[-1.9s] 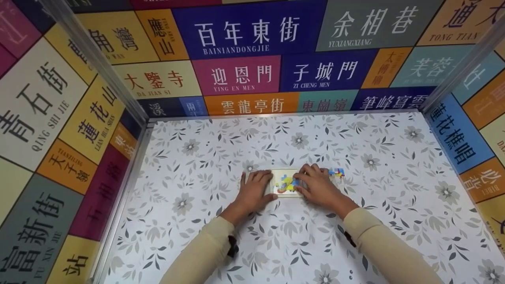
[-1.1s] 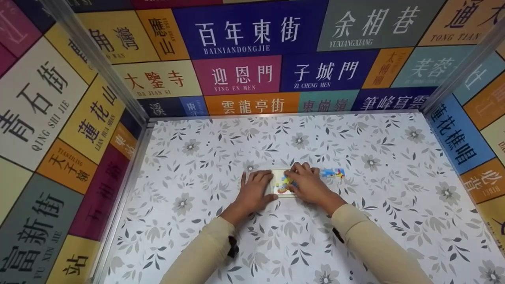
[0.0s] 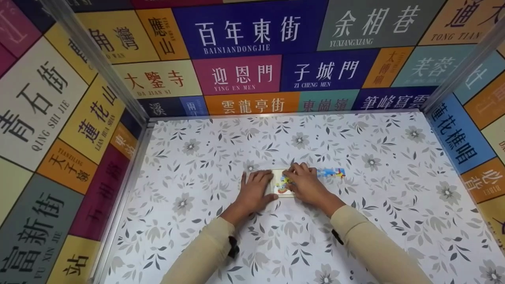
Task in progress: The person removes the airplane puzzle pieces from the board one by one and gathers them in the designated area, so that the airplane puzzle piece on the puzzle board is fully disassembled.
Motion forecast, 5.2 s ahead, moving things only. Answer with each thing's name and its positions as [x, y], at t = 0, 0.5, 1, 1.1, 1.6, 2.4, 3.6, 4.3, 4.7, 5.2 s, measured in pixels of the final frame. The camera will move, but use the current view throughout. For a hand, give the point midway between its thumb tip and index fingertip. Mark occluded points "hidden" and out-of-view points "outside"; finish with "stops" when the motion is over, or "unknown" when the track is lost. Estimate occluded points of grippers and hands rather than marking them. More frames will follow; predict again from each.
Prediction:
yellow airplane center puzzle piece: [286, 181] [286, 182] [289, 181] [291, 181] [303, 182] [323, 184] [331, 184] stops
right hand: [288, 176] [290, 175] [294, 173] [296, 172] [310, 176] [327, 179] [335, 183] [334, 183] stops

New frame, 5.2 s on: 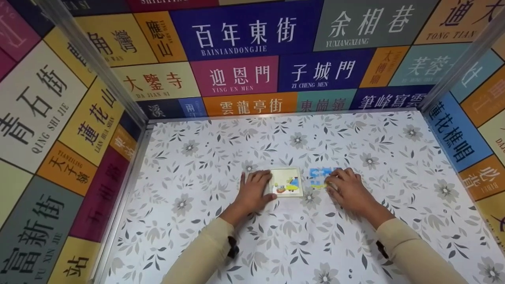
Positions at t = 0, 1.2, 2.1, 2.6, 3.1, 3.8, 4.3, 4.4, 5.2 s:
blue airplane edge puzzle piece: [294, 182] [294, 182] [295, 182] [295, 182] [295, 182] [298, 181] [306, 182] [309, 182] [330, 183]
right hand: [329, 181] [295, 178] [294, 178] [295, 177] [295, 176] [299, 176] [308, 178] [311, 178] [332, 179]

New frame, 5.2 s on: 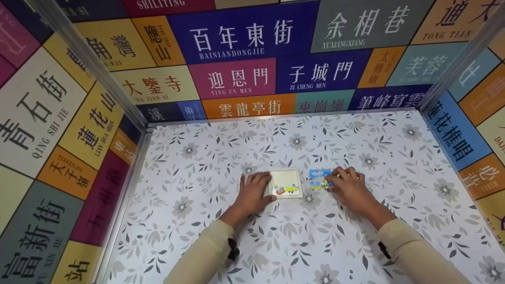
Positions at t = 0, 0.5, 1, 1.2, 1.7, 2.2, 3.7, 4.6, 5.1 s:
blue airplane edge puzzle piece: [329, 184] [341, 184] stops
right hand: [331, 180] [342, 181] [343, 181] [343, 182] [342, 181] [342, 182] [290, 183] [280, 184] [280, 184]

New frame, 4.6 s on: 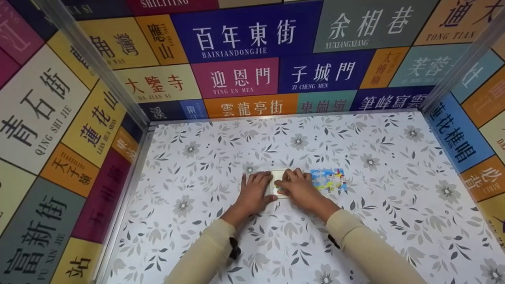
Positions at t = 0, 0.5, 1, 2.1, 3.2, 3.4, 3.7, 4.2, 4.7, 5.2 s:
white and red corner puzzle piece: [279, 191] [279, 190] [280, 190] [285, 189] [317, 197] stops
right hand: [281, 184] [282, 184] [283, 184] [289, 181] [322, 191] stops

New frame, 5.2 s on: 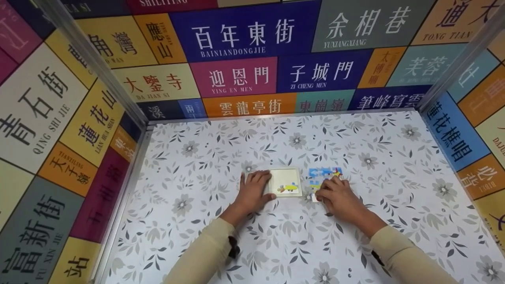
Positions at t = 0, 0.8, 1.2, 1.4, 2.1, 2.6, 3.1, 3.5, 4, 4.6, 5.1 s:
yellow and white edge puzzle piece: [286, 189] [286, 189] [286, 189] [286, 189] [286, 189] [286, 189] [285, 190] [285, 189] [286, 189] [304, 191] [320, 193]
right hand: [322, 193] [310, 187] [295, 184] [290, 184] [289, 185] [290, 185] [288, 185] [287, 186] [290, 185] [308, 186] [324, 189]

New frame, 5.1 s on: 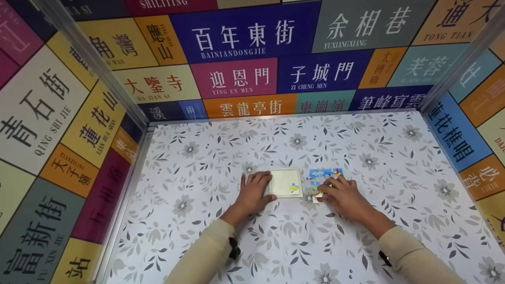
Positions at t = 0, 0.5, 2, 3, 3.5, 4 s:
yellow and white edge puzzle piece: [321, 194] [330, 196] [331, 196] hidden hidden hidden
right hand: [324, 190] [334, 193] [333, 195] [323, 191] [300, 186] [297, 185]

